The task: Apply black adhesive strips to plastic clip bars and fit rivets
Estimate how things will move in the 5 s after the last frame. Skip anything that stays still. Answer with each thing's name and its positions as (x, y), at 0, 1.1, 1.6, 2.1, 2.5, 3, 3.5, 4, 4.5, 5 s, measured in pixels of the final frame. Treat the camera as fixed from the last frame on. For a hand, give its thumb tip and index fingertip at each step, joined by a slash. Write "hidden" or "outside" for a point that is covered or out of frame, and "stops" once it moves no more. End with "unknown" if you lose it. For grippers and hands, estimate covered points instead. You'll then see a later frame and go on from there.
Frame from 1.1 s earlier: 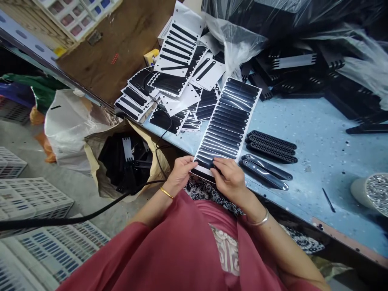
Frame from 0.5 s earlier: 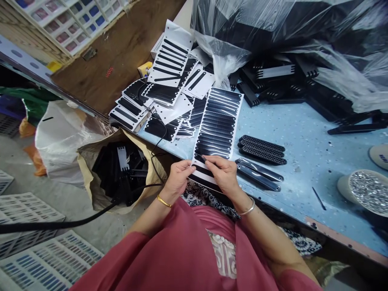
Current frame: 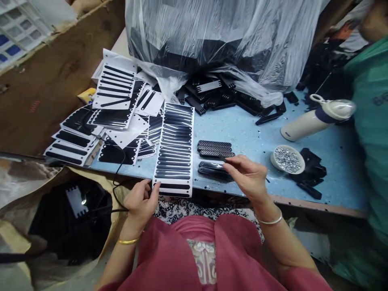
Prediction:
white sheet of black adhesive strips: (175, 149) (180, 140) stops
black adhesive strip: (217, 159) (233, 151) (217, 156) (214, 155) stops
left hand: (161, 183)/(154, 181) (203, 152)/(202, 151) (204, 157)/(207, 152) stops
right hand: (223, 164)/(223, 161) (238, 156)/(235, 152) (230, 160)/(227, 158) (225, 159)/(222, 158) (224, 158)/(222, 159) (224, 158)/(222, 158) (225, 158)/(223, 158) (224, 158)/(223, 159) stops

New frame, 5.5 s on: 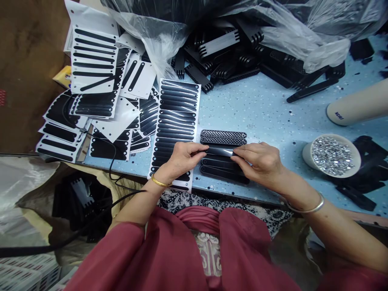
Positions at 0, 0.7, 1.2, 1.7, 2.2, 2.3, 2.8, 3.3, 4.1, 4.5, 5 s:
black adhesive strip: (220, 150) (221, 150) (222, 151) (224, 151) (228, 153) (228, 152) (226, 153) (226, 152) (242, 183) (256, 210) (226, 215)
black plastic clip bar: (221, 154) (222, 153) (222, 154) (223, 153) (227, 154) (227, 153) (225, 155) (225, 153) (268, 178) (246, 209) (227, 214)
left hand: (205, 153)/(210, 148) (205, 153)/(210, 148) (205, 153)/(210, 148) (205, 153)/(209, 147) (205, 154)/(209, 148) (204, 154)/(209, 150) (209, 155)/(212, 150) (204, 155)/(210, 150) (260, 220)/(272, 221) (246, 220)/(243, 188) (227, 233)/(229, 211)
right hand: (235, 156)/(232, 156) (234, 156)/(231, 154) (237, 158)/(230, 153) (242, 159)/(239, 151) (257, 151)/(250, 155) (254, 149)/(248, 158) (245, 162)/(242, 156) (262, 160)/(259, 157) (261, 208)/(255, 199) (261, 230)/(255, 214) (231, 241)/(236, 218)

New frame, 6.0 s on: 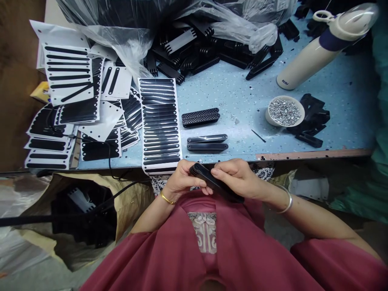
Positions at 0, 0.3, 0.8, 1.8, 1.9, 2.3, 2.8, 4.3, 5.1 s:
white sheet of black adhesive strips: (160, 124) (160, 124) (160, 124) (160, 124) (160, 124) (160, 124) (160, 124) (157, 124) (152, 136)
black adhesive strip: (213, 180) (212, 181) (212, 177) (205, 168) (203, 163) (198, 172) (201, 169) (206, 134) (206, 134)
black plastic clip bar: (215, 184) (215, 183) (212, 177) (203, 170) (201, 167) (197, 173) (200, 170) (206, 136) (206, 136)
black adhesive strip: hidden hidden hidden hidden hidden hidden hidden (156, 163) (158, 172)
left hand: (208, 186)/(212, 181) (209, 187)/(210, 182) (201, 180)/(207, 173) (197, 164)/(200, 150) (198, 161)/(200, 148) (205, 160)/(206, 164) (216, 164)/(218, 164) (144, 172)/(148, 175) (149, 180)/(151, 177)
right hand: (211, 170)/(219, 185) (205, 171)/(218, 181) (213, 155)/(215, 171) (205, 172)/(209, 160) (204, 170)/(208, 158) (222, 149)/(217, 147) (211, 150)/(207, 151) (165, 172)/(159, 166) (163, 176)/(161, 169)

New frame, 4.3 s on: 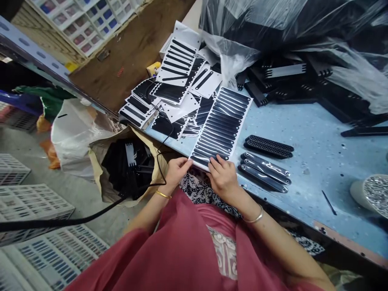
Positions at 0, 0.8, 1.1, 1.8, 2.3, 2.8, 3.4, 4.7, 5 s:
white sheet of black adhesive strips: (222, 128) (218, 136) (219, 138) (215, 144) (216, 135) (230, 127) stops
black adhesive strip: (205, 160) (205, 168) (205, 166) (211, 155) (336, 157) (273, 177) (295, 160) (279, 150) (273, 148)
left hand: (193, 161)/(192, 165) (199, 171)/(198, 170) (199, 170)/(198, 168) (202, 168)/(201, 164) (198, 162)/(193, 158) (274, 167)/(259, 172) (257, 153)/(245, 150) (256, 143)/(256, 142) (253, 145)/(257, 140)
right hand: (209, 172)/(207, 164) (207, 176)/(208, 168) (209, 174)/(208, 168) (214, 156)/(210, 160) (326, 153)/(325, 146) (274, 184)/(278, 170) (297, 166)/(297, 161) (295, 157)/(293, 154) (284, 154)/(281, 151)

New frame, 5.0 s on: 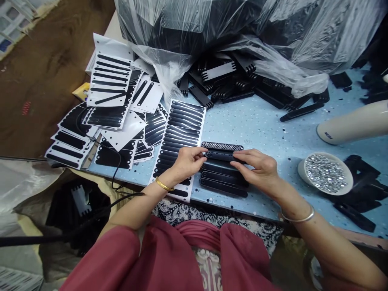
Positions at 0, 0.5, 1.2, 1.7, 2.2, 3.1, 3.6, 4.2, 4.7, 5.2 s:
left hand: (206, 158)/(209, 151) (206, 157)/(209, 152) (205, 152)/(208, 155) (208, 152)/(208, 154) (208, 152)/(208, 155) (208, 152)/(208, 155) (208, 152)/(208, 155) (208, 152)/(208, 154) (211, 160)/(210, 156) (223, 164)/(220, 156)
right hand: (233, 161)/(231, 158) (229, 160)/(227, 157) (229, 159)/(226, 158) (229, 160)/(227, 156) (232, 160)/(227, 156) (233, 162)/(229, 155) (233, 161)/(229, 155) (261, 158)/(258, 153) (241, 166)/(243, 156) (233, 161)/(231, 157)

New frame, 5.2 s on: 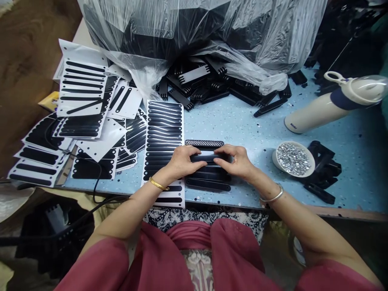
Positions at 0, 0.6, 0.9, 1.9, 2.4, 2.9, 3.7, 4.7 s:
white sheet of black adhesive strips: (164, 150) (164, 150) (164, 150) (161, 156) (159, 158) (160, 155) (163, 162) (164, 170)
black adhesive strip: (207, 155) (207, 158) (209, 158) (206, 161) (206, 161) (205, 158) (205, 157) (193, 168)
black plastic clip bar: (207, 158) (207, 160) (209, 160) (206, 163) (206, 163) (205, 160) (205, 159) (193, 170)
left hand: (207, 163)/(203, 155) (207, 157)/(202, 161) (205, 155)/(202, 160) (138, 153)/(142, 155) (136, 194)/(134, 202) (138, 193)/(135, 200) (142, 204)/(141, 204) (137, 218)/(140, 215)
right hand: (214, 159)/(213, 155) (209, 156)/(213, 161) (216, 152)/(216, 160) (177, 215)/(172, 202) (165, 216)/(159, 206) (219, 158)/(222, 160) (228, 151)/(228, 157) (157, 213)/(153, 201)

